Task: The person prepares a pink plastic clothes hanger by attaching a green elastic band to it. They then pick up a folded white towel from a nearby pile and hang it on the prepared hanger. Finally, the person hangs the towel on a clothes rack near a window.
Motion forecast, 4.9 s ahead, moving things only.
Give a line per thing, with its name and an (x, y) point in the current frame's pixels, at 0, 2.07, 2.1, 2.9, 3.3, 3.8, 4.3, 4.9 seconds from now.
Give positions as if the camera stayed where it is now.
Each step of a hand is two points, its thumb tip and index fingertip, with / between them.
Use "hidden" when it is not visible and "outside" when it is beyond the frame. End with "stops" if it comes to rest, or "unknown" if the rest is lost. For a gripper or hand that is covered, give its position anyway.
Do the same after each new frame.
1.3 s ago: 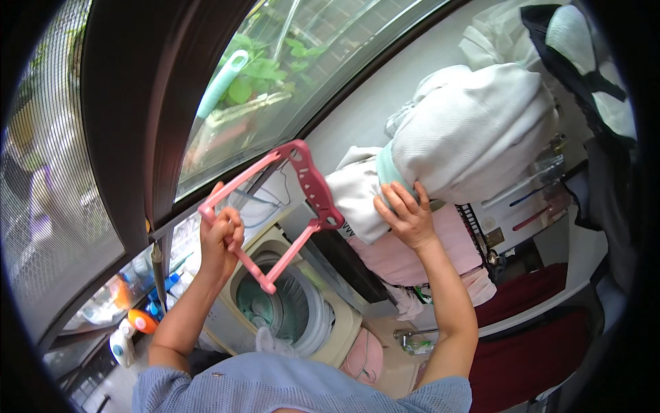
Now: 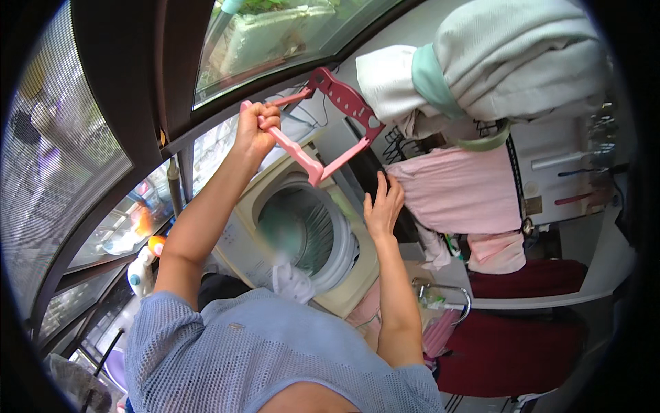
pink plastic hanger frame: (315, 126) (345, 104) (344, 101) (347, 106) (323, 132) (310, 151) (328, 123) (341, 106)
washing machine lid with dark window: (376, 196) (327, 220) (325, 218) (326, 226) (330, 228) stops
left hand: (267, 109)/(266, 104) (328, 83)/(317, 79) (328, 79)/(315, 75) (343, 85)/(329, 79) (302, 120)/(293, 99) (276, 143)/(269, 111) (294, 144)/(298, 139) (340, 128)/(336, 124)
right hand: (371, 194)/(380, 177) (287, 254)/(299, 245) (286, 253)/(298, 244) (289, 258)/(300, 246) (296, 256)/(303, 241) (345, 142)/(351, 132) (370, 116)/(375, 117) (355, 132)/(359, 116)

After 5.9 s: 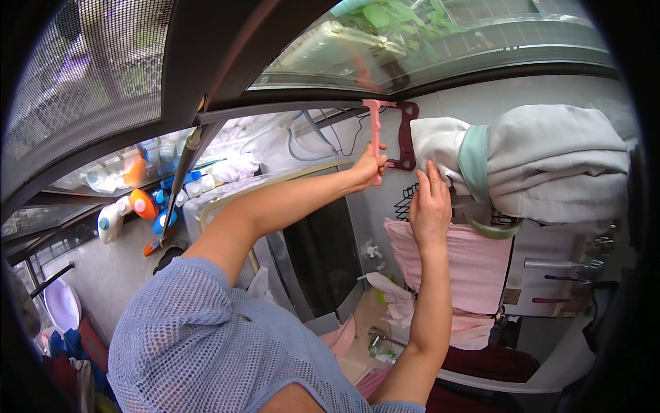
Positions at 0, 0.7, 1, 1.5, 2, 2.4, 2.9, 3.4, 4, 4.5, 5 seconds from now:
pink plastic hanger frame: (390, 137) (400, 136) (394, 135) (390, 138) (387, 137) (384, 132) (381, 137) (374, 136) (381, 135) stops
light grey curtain with green tieback: (521, 165) (521, 167) (519, 168) (519, 168) (519, 168) (519, 168) (519, 168) (519, 168) (519, 168) (534, 160) (536, 171)
left hand: (387, 155)/(385, 147) (402, 145)/(401, 146) (396, 141)/(396, 142) (389, 142)/(391, 144) (386, 140)/(387, 140) (381, 134)/(383, 136) (380, 135)/(382, 139) (368, 139)/(370, 145) (373, 142)/(372, 147) stops
right hand: (421, 194)/(422, 172) (425, 203)/(427, 183) (407, 209)/(407, 193) (316, 274)/(317, 260) (268, 296)/(269, 286) (251, 293)/(253, 283) (248, 290)/(250, 282) (251, 289)/(251, 281) (285, 281)/(285, 271) (455, 164)/(447, 120) (446, 167)/(452, 144)

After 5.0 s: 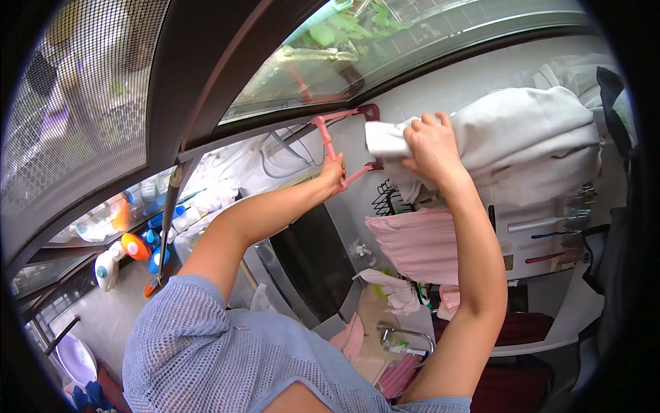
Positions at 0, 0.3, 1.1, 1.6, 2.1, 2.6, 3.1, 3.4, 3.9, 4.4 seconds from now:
pink plastic hanger frame: (349, 145) (351, 144) (377, 126) (366, 130) (362, 136) (356, 142) (342, 147) (339, 148) (342, 156) (325, 161)
light grey curtain with green tieback: (495, 145) (496, 157) (499, 157) (500, 156) (489, 136) (479, 147) stops
left hand: (341, 153)/(341, 157) (342, 153)/(342, 157) (375, 139)/(375, 144) (367, 140)/(369, 143) (372, 142)/(375, 140) (365, 148)/(365, 150) (341, 155)/(344, 158) (335, 160)/(332, 166) (314, 174)/(316, 171) (296, 194)/(300, 188)
right hand: (411, 159)/(412, 137) (424, 200)/(426, 178) (417, 206)/(404, 169) (419, 164)/(415, 152) (421, 144)/(408, 121) (351, 206)/(355, 197) (351, 183)/(345, 180) (338, 185)/(337, 182) (341, 186)/(343, 190) (323, 192)/(319, 192)

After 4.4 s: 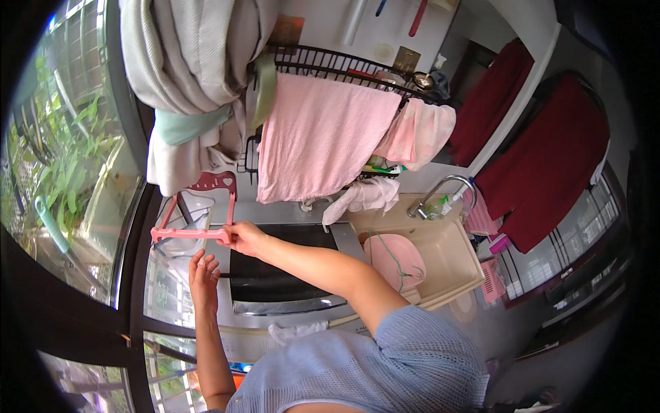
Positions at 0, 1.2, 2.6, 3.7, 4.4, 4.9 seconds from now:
pink plastic hanger frame: (196, 210) (285, 378) (243, 392) (199, 301) (188, 291) (191, 289)
left hand: (202, 260)/(202, 250) (299, 399)/(303, 398) outside/(251, 406) (238, 312)/(237, 301) (203, 284)/(205, 279) (203, 285)/(203, 279)
right hand: (224, 223)/(222, 227) (323, 367)/(301, 355) (272, 371)/(248, 353) (170, 261)/(162, 267) (182, 259)/(175, 244) (208, 245)/(203, 240)

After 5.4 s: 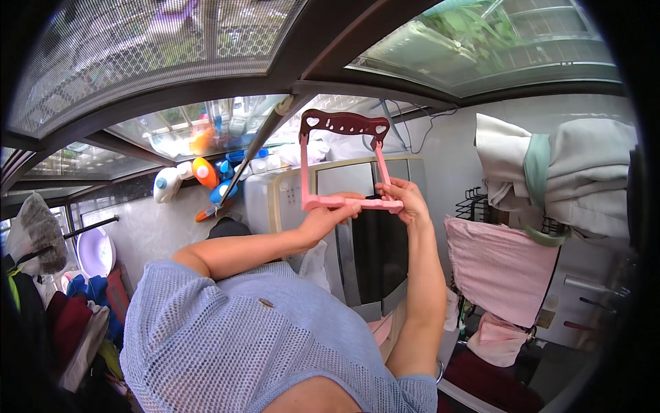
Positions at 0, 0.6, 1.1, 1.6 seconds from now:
pink plastic hanger frame: (348, 162) (320, 207) (237, 236) (211, 267)
left hand: (358, 209)/(362, 202) (255, 160)/(288, 162) (190, 199)/(207, 202) (172, 244)/(184, 245)
right hand: (385, 186)/(380, 181) (358, 235)/(354, 216) (273, 268)/(277, 240) (252, 297)/(252, 284)

